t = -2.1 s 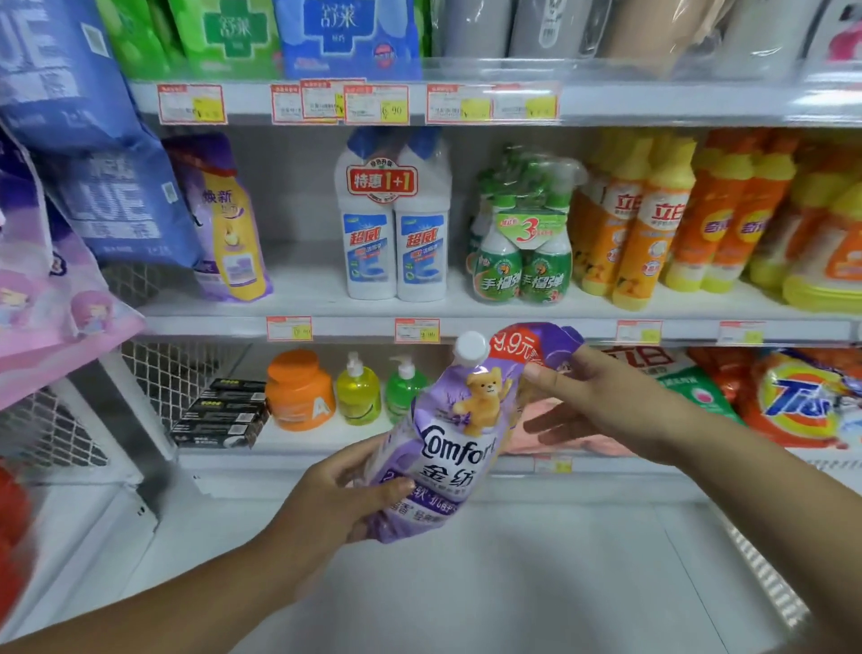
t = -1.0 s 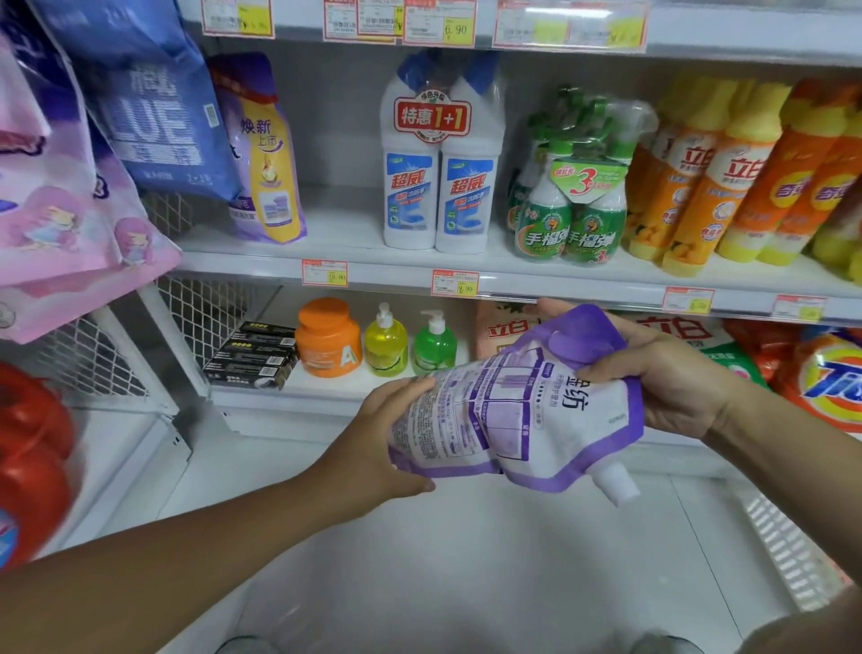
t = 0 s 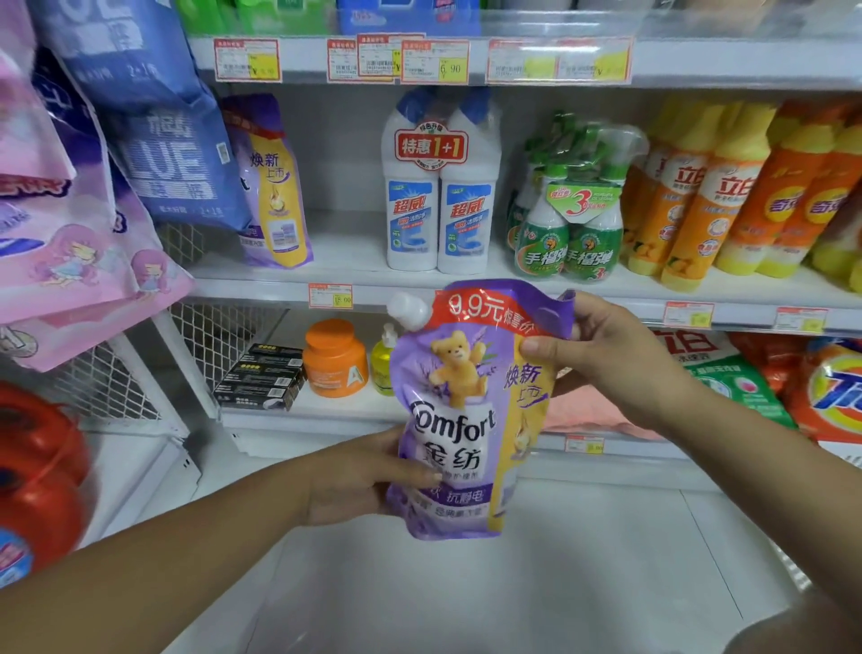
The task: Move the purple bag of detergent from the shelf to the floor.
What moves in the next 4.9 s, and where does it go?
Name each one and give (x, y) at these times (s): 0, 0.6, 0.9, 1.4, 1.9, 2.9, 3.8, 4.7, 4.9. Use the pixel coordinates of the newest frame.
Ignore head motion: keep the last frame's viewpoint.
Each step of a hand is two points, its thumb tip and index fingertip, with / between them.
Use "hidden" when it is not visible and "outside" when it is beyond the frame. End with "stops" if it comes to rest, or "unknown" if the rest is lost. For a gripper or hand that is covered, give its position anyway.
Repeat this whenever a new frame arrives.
purple Comfort detergent pouch: (474, 409) (484, 408) (467, 435) (473, 486) (485, 502) stops
purple Comfort detergent pouch: (268, 182) (268, 182) (268, 182) (268, 182) (268, 182) (264, 184) (367, 257) (500, 417) (476, 435)
left hand: (446, 491)/(461, 455) (477, 472)/(472, 437) (437, 428)/(432, 400) (451, 480)/(448, 467) (413, 427)/(409, 397) (298, 319)/(273, 270) (371, 358)/(365, 320) (451, 485)/(447, 417) (441, 492)/(433, 411)
right hand: (521, 347)/(523, 326) (526, 347)/(520, 338) (484, 397)/(488, 395) (492, 479)/(501, 475) (488, 441)/(494, 416) (265, 222)/(282, 203) (405, 303)/(409, 305) (570, 318)/(553, 324) (571, 344)/(560, 344)

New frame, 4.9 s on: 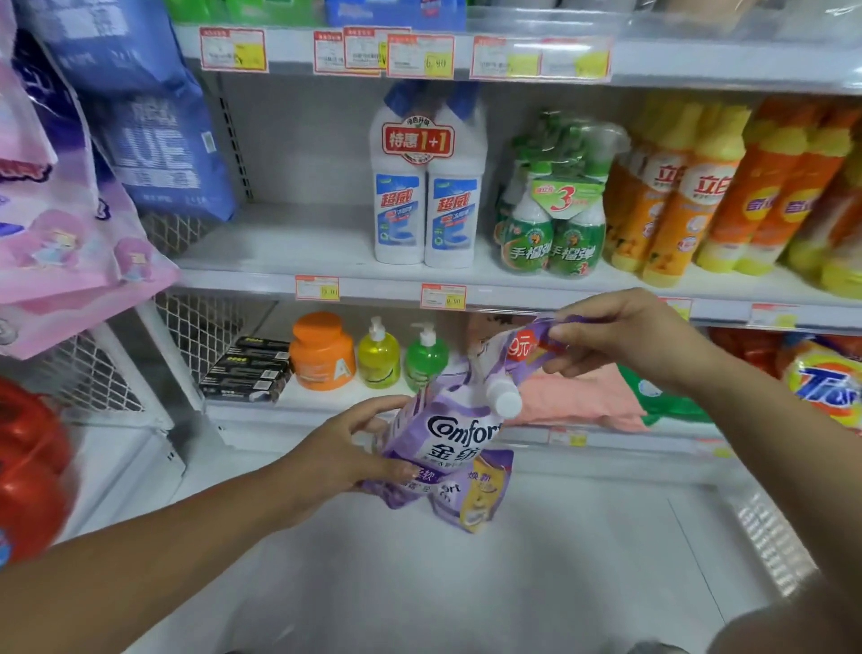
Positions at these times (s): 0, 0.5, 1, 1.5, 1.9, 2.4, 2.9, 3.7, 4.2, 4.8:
purple Comfort detergent pouch: (451, 418) (450, 446) (434, 454) (439, 424) (422, 435) (400, 345) (342, 235) (275, 177) (265, 178) (249, 184)
left hand: (421, 478)/(416, 401) (411, 513)/(402, 413) (398, 515)/(402, 424) (413, 443)/(416, 421) (358, 311)/(376, 337) (378, 288)/(370, 283) (283, 179)/(293, 194) (287, 294)/(240, 257) (288, 295)/(243, 260) (306, 346)/(288, 303)
right hand: (549, 335)/(538, 335) (534, 382)/(519, 364) (526, 371)/(511, 369) (496, 330)/(488, 337) (462, 349)/(453, 354) (460, 342)/(445, 318) (353, 302)/(367, 293) (262, 220)/(282, 221) (258, 245)/(265, 221) (312, 254)/(321, 225)

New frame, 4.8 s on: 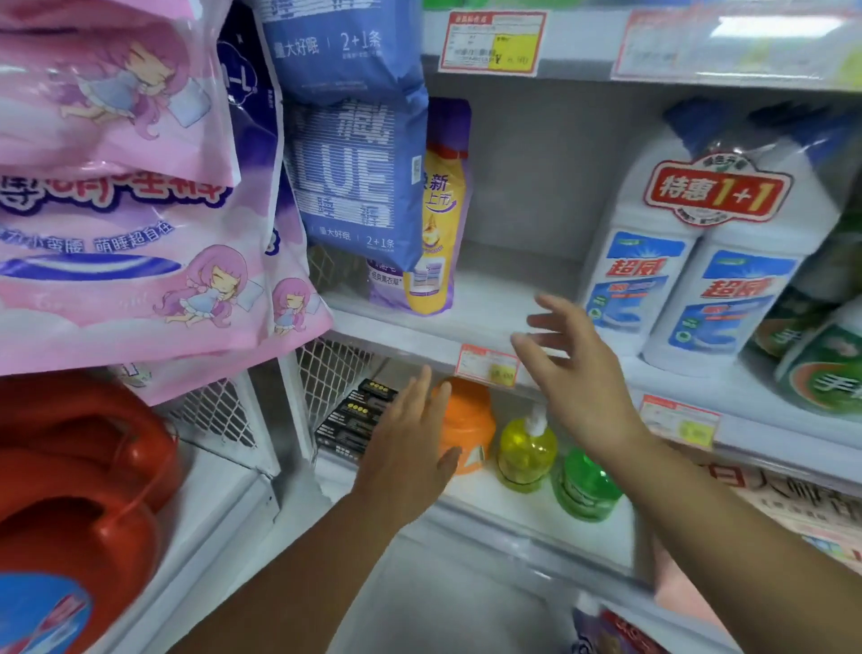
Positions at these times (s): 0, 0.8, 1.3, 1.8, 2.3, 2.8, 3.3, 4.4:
purple Comfort detergent pouch: (613, 635) outside (622, 517) (599, 332) (591, 246) (548, 232) (551, 233) (531, 238)
left hand: (459, 441)/(446, 377) outside/(551, 618) outside/(618, 597) (565, 411)/(545, 353) (462, 385)/(426, 312) (457, 390)/(426, 317) (453, 391)/(426, 318) (458, 397)/(435, 322)
right hand: (512, 335)/(528, 293) outside outside (606, 425)/(617, 386) (532, 298)/(552, 290) (506, 270)/(528, 250) (518, 273)/(529, 254) (523, 289)/(534, 266)

